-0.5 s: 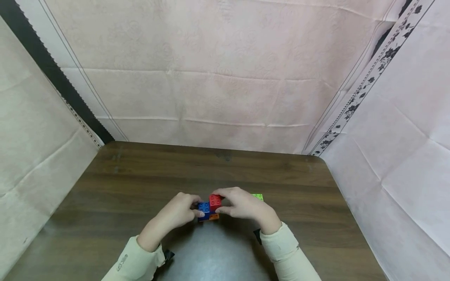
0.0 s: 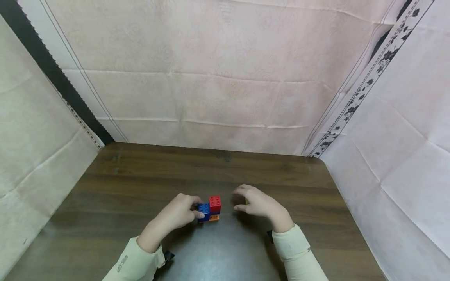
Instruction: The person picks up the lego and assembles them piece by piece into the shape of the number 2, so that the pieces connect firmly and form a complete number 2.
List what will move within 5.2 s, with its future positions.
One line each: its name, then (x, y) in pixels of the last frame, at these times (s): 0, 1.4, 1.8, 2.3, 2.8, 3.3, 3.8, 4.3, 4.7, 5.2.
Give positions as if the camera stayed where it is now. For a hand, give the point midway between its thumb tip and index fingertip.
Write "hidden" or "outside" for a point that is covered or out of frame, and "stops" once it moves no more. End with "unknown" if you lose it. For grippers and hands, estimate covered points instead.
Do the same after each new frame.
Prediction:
lime green lego brick: hidden (249, 201) (248, 201) (247, 200) (245, 200) (240, 201) (237, 198) (235, 197) (232, 197) (229, 195)
right hand: (232, 201) (251, 204) (249, 203) (247, 202) (246, 202) (241, 204) (237, 202) (234, 201) (232, 200) (230, 199)

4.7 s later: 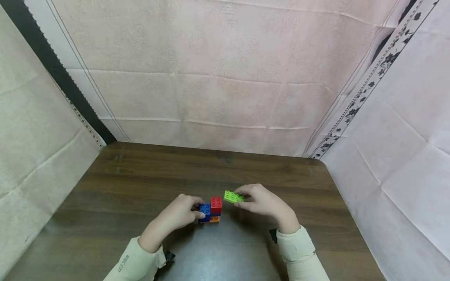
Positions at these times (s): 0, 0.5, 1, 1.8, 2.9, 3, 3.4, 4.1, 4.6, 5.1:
lime green lego brick: (233, 197) (231, 196) (227, 196) (218, 199) (210, 201) stops
right hand: (233, 201) (231, 200) (227, 200) (218, 203) (210, 204) stops

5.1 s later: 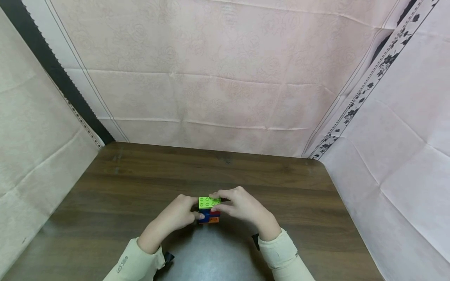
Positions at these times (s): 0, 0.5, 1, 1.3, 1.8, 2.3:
lime green lego brick: (209, 203) (209, 203) (209, 203) (210, 202) (212, 202) (214, 194)
right hand: (209, 205) (209, 205) (210, 205) (210, 205) (218, 205) (220, 198)

